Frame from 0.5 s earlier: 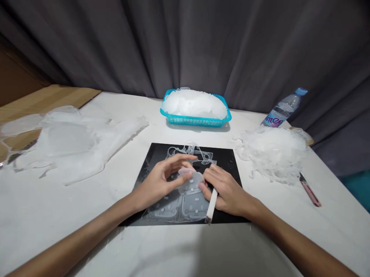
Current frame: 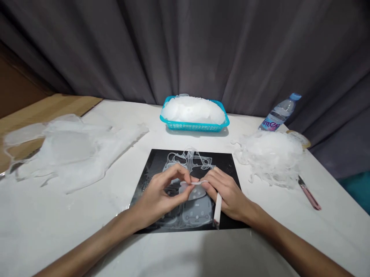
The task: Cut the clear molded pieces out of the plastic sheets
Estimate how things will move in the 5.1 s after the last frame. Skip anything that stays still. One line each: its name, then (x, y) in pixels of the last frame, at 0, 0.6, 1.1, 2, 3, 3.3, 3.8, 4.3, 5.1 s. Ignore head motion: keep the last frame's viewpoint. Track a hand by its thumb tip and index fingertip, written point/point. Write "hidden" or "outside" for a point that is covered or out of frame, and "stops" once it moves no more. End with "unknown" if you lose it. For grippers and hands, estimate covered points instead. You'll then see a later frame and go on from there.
left hand: (191, 184)/(189, 184) (195, 181)/(196, 181) (197, 182)/(194, 183) (196, 181)/(195, 184) (195, 180)/(194, 183) (196, 178)/(196, 180) (195, 178)/(196, 179) (195, 178)/(193, 185) (195, 180)/(196, 177)
right hand: (203, 186)/(201, 191) (203, 186)/(197, 185) (204, 186)/(200, 187) (203, 187)/(200, 189) (203, 184)/(200, 186) (203, 185)/(199, 185) (203, 185)/(199, 186) (202, 186)/(199, 190) (205, 181)/(201, 183)

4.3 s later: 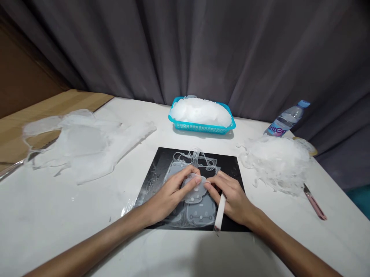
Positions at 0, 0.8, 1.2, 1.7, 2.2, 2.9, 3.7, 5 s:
white-handled craft knife: (220, 212) (225, 207) (225, 172) (227, 111) (207, 192) (203, 197) (205, 212) (205, 219)
clear molded plastic piece: (195, 188) (200, 184) (208, 150) (214, 108) hidden hidden hidden hidden
left hand: (201, 177)/(199, 184) (201, 179)/(201, 176) (173, 187)/(178, 169) (170, 190)/(178, 172) (169, 193)/(180, 178) (172, 194)/(177, 184) stops
right hand: (207, 186)/(204, 189) (211, 181)/(207, 182) (218, 155)/(215, 155) (226, 100)/(228, 104) (182, 187)/(180, 187) (180, 195)/(178, 195) (184, 195)/(179, 200) (185, 198)/(180, 201)

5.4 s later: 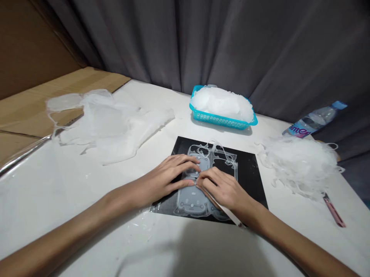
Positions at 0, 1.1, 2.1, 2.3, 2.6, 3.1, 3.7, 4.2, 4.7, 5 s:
white-handled craft knife: (224, 209) (245, 180) (234, 207) (233, 208) (235, 208) (233, 192) (228, 200) (231, 180) (237, 200) (277, 166)
clear molded plastic piece: (198, 165) (201, 164) (200, 169) (201, 169) (201, 174) (193, 171) (193, 175) (187, 157) (196, 170) (237, 140)
left hand: (194, 183)/(201, 173) (197, 170)/(201, 155) (192, 176)/(202, 175) (191, 176)/(201, 176) (196, 179)/(199, 178) (201, 172)/(196, 160) (201, 162)/(199, 165) (192, 148)/(186, 146) (206, 173)/(205, 172) (203, 189)/(208, 166)
right hand: (202, 186)/(198, 187) (215, 171)/(204, 161) (217, 184)/(207, 179) (217, 186)/(206, 182) (214, 182)/(209, 177) (212, 172)/(206, 169) (211, 171)/(208, 175) (218, 162)/(215, 157) (213, 176)/(210, 175) (257, 140)/(253, 140)

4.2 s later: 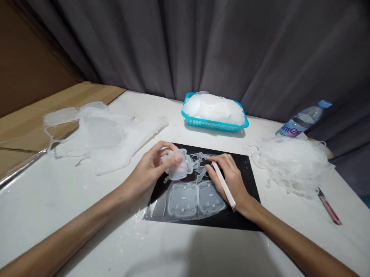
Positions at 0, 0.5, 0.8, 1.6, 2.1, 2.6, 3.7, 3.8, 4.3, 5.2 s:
white-handled craft knife: (224, 185) (228, 205) (265, 169) (302, 192) (249, 216) (250, 211) (248, 224) (249, 224) (250, 232) (244, 227)
clear molded plastic sheet: (197, 185) (197, 189) (199, 185) (202, 180) (199, 174) (202, 173) stops
clear molded plastic piece: (179, 165) (188, 176) (226, 145) hidden hidden hidden hidden hidden hidden hidden
left hand: (182, 155)/(178, 153) (197, 179)/(197, 178) (196, 195)/(201, 172) (198, 190)/(206, 174) (204, 197)/(207, 172) (198, 198)/(208, 187) (205, 215)/(214, 202) (206, 216)/(214, 201) (203, 215)/(213, 201) (202, 215)/(214, 200)
right hand: (210, 167)/(207, 162) (205, 182)/(201, 181) (245, 144)/(241, 144) (273, 169)/(268, 157) (225, 206)/(220, 202) (224, 205)/(218, 199) (222, 208)/(214, 206) (222, 208)/(215, 206) (224, 208)/(218, 210) (222, 208)/(214, 194)

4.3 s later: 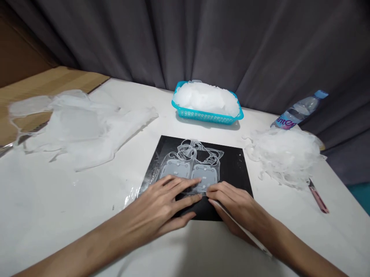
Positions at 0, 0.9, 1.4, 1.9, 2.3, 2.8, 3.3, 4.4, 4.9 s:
white-handled craft knife: (240, 225) (234, 221) (237, 221) (247, 197) (249, 189) (253, 195) (272, 209) (230, 217) (231, 226)
clear molded plastic sheet: (192, 167) (192, 167) (192, 167) (193, 165) (194, 164) (195, 164) (193, 158) (196, 170) (197, 170)
clear molded plastic piece: (205, 177) (205, 177) (205, 175) (208, 169) (213, 166) (214, 169) (209, 171) (206, 183) (207, 185)
left hand: (193, 210)/(204, 196) (192, 211)/(205, 195) (193, 211)/(206, 193) (192, 210)/(206, 192) (192, 210)/(206, 192) (200, 191)/(206, 171) (209, 172)/(206, 173) (217, 184)/(212, 186) (216, 183)/(212, 186)
right hand: (215, 203)/(209, 205) (213, 203)/(205, 189) (215, 194)/(206, 185) (223, 175)/(216, 169) (230, 165)/(223, 162) (226, 174)/(218, 167) (240, 177)/(229, 173) (217, 188)/(213, 183) (221, 187)/(217, 188)

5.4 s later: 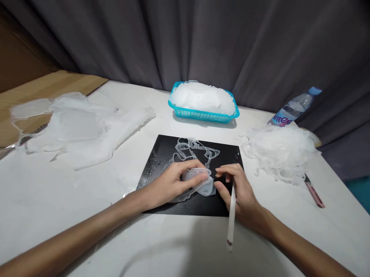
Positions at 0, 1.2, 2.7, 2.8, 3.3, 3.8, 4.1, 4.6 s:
white-handled craft knife: (232, 214) (221, 192) (223, 171) (238, 168) (220, 183) (220, 191) (222, 182) (218, 185)
clear molded plastic sheet: (191, 168) (193, 173) (190, 172) (189, 172) (189, 170) (190, 166) (191, 160) (188, 148)
clear molded plastic piece: (197, 176) (186, 184) (187, 180) (185, 180) (185, 178) (187, 173) (191, 171) (185, 166)
left hand: (209, 175)/(206, 180) (196, 185)/(193, 179) (197, 177)/(192, 181) (196, 175)/(193, 178) (196, 175)/(194, 172) (192, 164)/(185, 160) (197, 171)/(183, 161) (195, 164)/(180, 160)
right hand: (218, 182)/(217, 174) (205, 171)/(201, 169) (203, 154)/(198, 158) (213, 147)/(204, 157) (200, 171)/(200, 173) (200, 181)/(202, 183) (202, 171)/(202, 173) (192, 178)/(200, 179)

